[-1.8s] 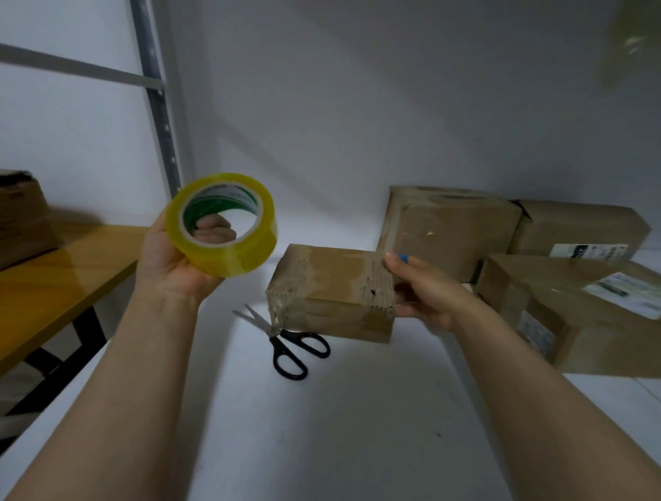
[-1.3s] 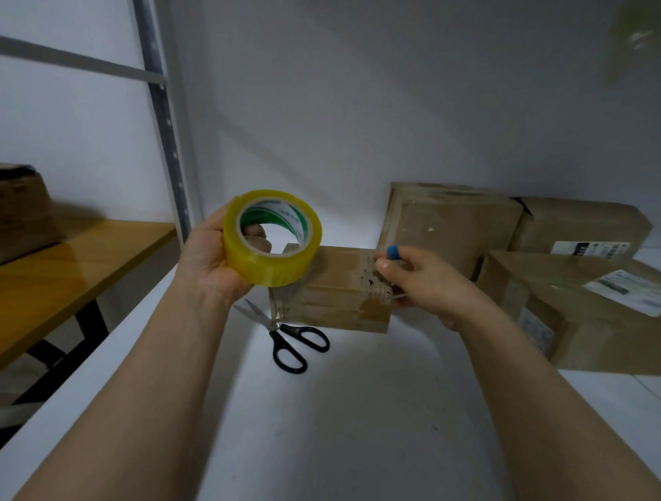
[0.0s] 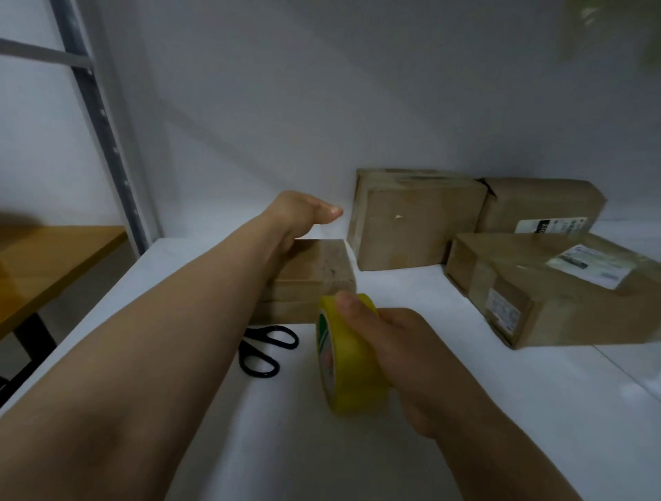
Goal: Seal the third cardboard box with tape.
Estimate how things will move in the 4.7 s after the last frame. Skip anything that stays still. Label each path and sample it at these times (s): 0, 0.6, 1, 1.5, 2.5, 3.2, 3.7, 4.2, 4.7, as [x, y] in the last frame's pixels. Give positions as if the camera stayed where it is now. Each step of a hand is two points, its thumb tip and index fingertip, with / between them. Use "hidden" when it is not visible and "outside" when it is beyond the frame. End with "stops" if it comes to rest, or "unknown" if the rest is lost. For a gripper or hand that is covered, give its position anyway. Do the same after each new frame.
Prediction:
yellow packing tape roll: [351, 353] [353, 342] [353, 343] [353, 344] [350, 338] [344, 301] [329, 231] [324, 244] [322, 326]
small taped cardboard box: [302, 281] [300, 282] [300, 282] [298, 284] [290, 286] [282, 281] [267, 290] [265, 287] [279, 275]
left hand: [342, 211]/[336, 212] [341, 227]/[326, 232] [339, 230]/[307, 231] [333, 235]/[336, 251] [317, 275]/[346, 226] [314, 290]/[333, 270] [304, 286]/[316, 206] [320, 297]/[327, 225] [315, 286]/[334, 228]
right hand: [343, 291]/[326, 338] [342, 278]/[327, 323] [344, 275]/[332, 313] [346, 273]/[335, 316] [341, 288]/[330, 327] [332, 254]/[313, 269] [343, 148]/[299, 209] [309, 195]/[309, 231] [296, 327]/[299, 310]

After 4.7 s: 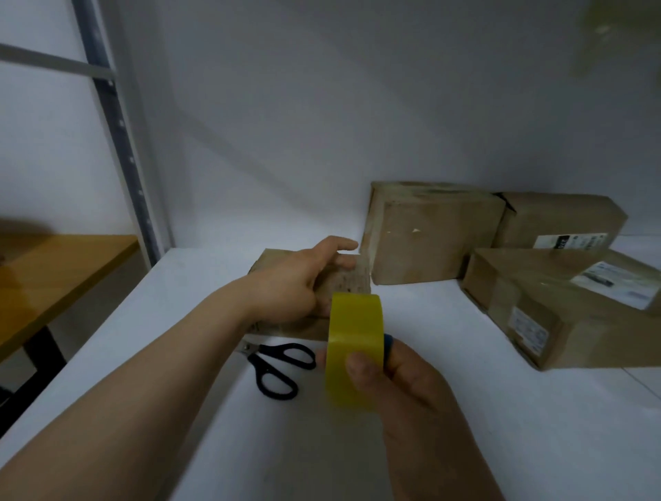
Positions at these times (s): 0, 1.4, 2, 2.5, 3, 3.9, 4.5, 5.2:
yellow packing tape roll: [355, 349] [368, 351] [395, 249] [375, 216] [412, 312] [385, 253] [418, 373] [407, 226]
small taped cardboard box: [308, 293] [309, 284] [318, 287] [324, 298] [316, 298] [333, 316] [332, 310] [331, 283]
left hand: [334, 302]/[354, 242] [349, 312]/[385, 273] [354, 246]/[355, 260] [368, 298]/[343, 246] [364, 289]/[368, 230] [364, 340]/[361, 254] [369, 331]/[364, 248] [372, 239]/[366, 226]
right hand: [328, 350]/[330, 331] [363, 365]/[344, 337] [407, 225]/[377, 228] [383, 182]/[370, 201] [435, 282]/[413, 312] [405, 218]/[373, 239] [430, 319]/[410, 357] [430, 168]/[397, 198]

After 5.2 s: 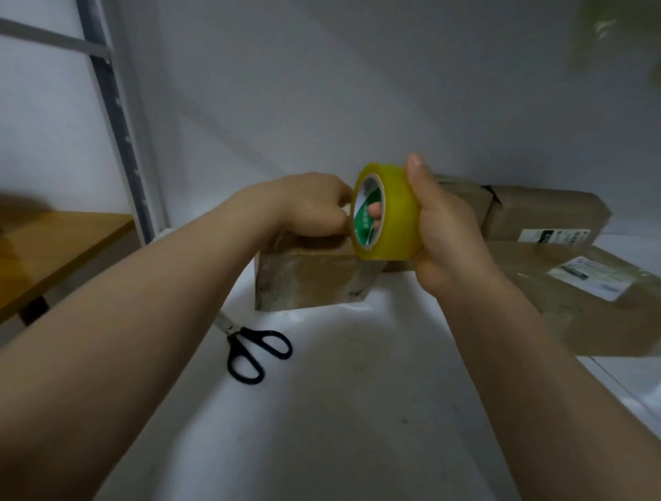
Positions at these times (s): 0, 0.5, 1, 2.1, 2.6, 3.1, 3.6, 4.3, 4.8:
yellow packing tape roll: [386, 212] [384, 219] [377, 320] [357, 267] [357, 281] [350, 293] [336, 301] stops
small taped cardboard box: [315, 264] [309, 266] [312, 271] [342, 239] stops
black-handled scissors: [241, 338] [241, 338] [241, 338] [241, 338] [290, 362] [382, 197] [366, 212] [456, 307] [421, 281]
left hand: [356, 224]/[352, 212] [340, 274]/[339, 212] [341, 274]/[346, 204] [356, 246]/[359, 256] [366, 242]/[365, 259] [365, 252]/[375, 258] [370, 262]/[365, 268] stops
right hand: [409, 156]/[379, 185] [386, 170]/[368, 188] [381, 285]/[369, 294] [300, 304]/[315, 322] [305, 368]/[309, 344] [392, 228]/[388, 197] [377, 235]/[376, 209] [463, 324]/[448, 321] [421, 292]/[414, 298]

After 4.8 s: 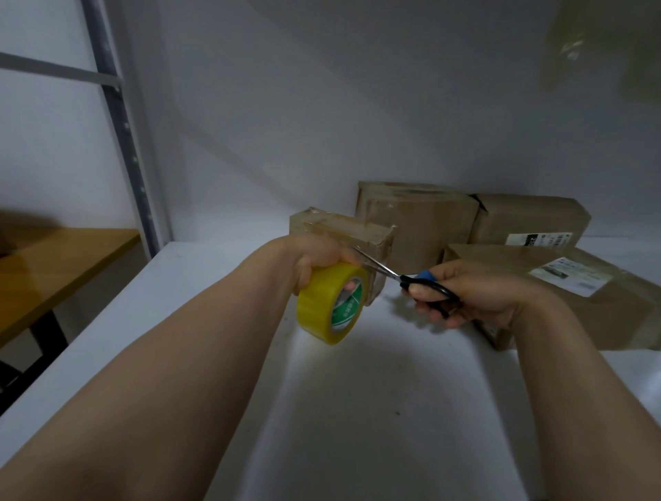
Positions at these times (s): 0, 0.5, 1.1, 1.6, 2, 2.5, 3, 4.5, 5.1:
yellow packing tape roll: [332, 302] [331, 302] [323, 300] [305, 303] [297, 301] [287, 293] [291, 298] [285, 298] [272, 297]
black-handled scissors: [407, 281] [403, 280] [396, 276] [379, 282] [369, 281] [358, 281] [357, 284] [358, 288] [315, 316]
left hand: [364, 267]/[356, 274] [363, 268]/[355, 274] [353, 267]/[347, 273] [335, 275]/[335, 279] [331, 272]/[326, 275] [322, 271]/[315, 273] [326, 271]/[324, 269] [328, 278]/[315, 282] [295, 247]/[297, 260]
right hand: [409, 292]/[405, 299] [408, 292]/[409, 292] [398, 286]/[393, 287] [379, 281]/[375, 293] [374, 288]/[371, 295] [360, 291]/[360, 290] [355, 281]/[354, 311] [350, 284]/[357, 308] [315, 344]/[333, 318]

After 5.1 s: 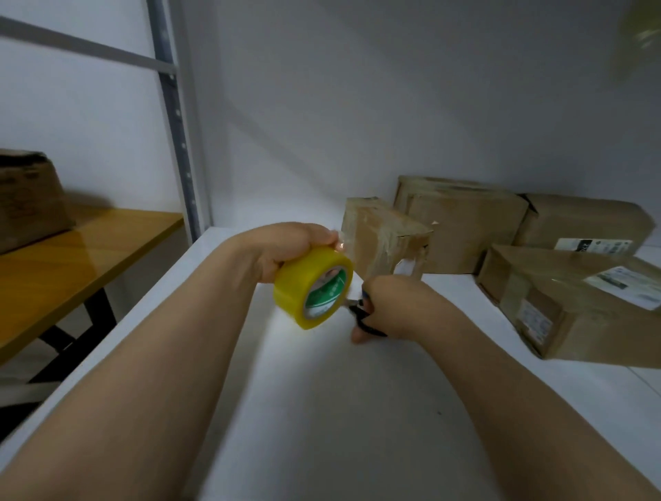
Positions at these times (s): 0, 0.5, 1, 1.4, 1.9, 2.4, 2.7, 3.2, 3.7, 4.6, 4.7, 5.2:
yellow packing tape roll: [314, 286] [293, 293] [286, 306] [282, 295] [320, 294] [313, 225] [267, 209] [254, 265] stops
small taped cardboard box: [385, 244] [385, 244] [385, 244] [385, 244] [385, 244] [385, 244] [385, 244] [367, 254] [358, 266] [370, 247] [368, 244] [378, 250]
black-handled scissors: [358, 308] [337, 304] [316, 313] [294, 325] [312, 310] stops
left hand: [338, 238]/[338, 251] [319, 244]/[323, 246] [314, 253]/[320, 258] [311, 242]/[313, 246] [340, 248]/[338, 243] [337, 250]/[318, 172] [299, 234]/[273, 159] [320, 253]/[294, 206] [327, 236]/[330, 238] [335, 280]/[323, 222] [332, 279]/[320, 218] [335, 229]/[330, 203]
right hand: [352, 335]/[372, 312] [334, 334]/[360, 309] [313, 308]/[329, 308] [306, 320]/[314, 324] [335, 232]/[345, 251] [349, 215]/[365, 241] [406, 219]/[405, 225] [399, 224]/[403, 216] [402, 245]/[396, 234] [404, 250]/[423, 196] [400, 249]/[415, 204] [413, 241]/[420, 220]

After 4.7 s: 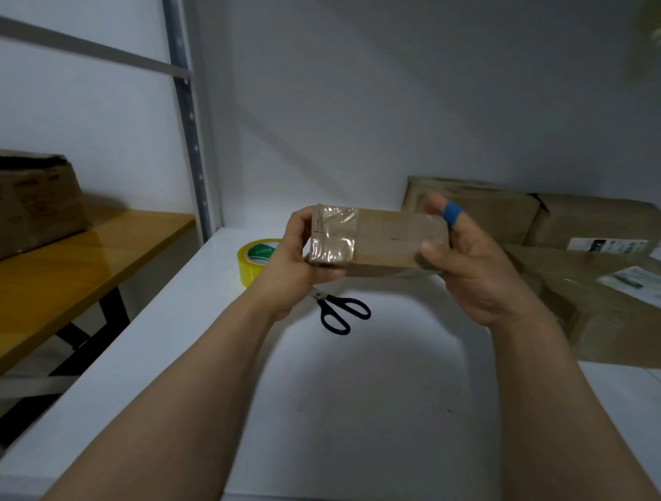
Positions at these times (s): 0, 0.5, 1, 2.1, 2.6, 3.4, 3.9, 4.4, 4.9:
yellow packing tape roll: [266, 262] [266, 262] [266, 262] [265, 252] [329, 221] [322, 271] [342, 287] [341, 295] [314, 298]
small taped cardboard box: [378, 243] [388, 248] [373, 236] [369, 263] [371, 258] stops
left hand: [342, 278]/[330, 217] [345, 227]/[340, 202] [350, 217]/[332, 217] [283, 258]/[270, 257] [338, 230]/[332, 236] [308, 236]/[310, 236] [286, 232]/[277, 216] [297, 244]/[299, 240] [279, 241]/[285, 235]
right hand: [410, 247]/[425, 203] [423, 240]/[430, 219] [403, 241]/[419, 239] [401, 272]/[400, 259] [334, 235]/[329, 243] [339, 276]/[331, 271] [345, 262]/[347, 278] [343, 264]/[353, 282] [311, 273]/[332, 293]

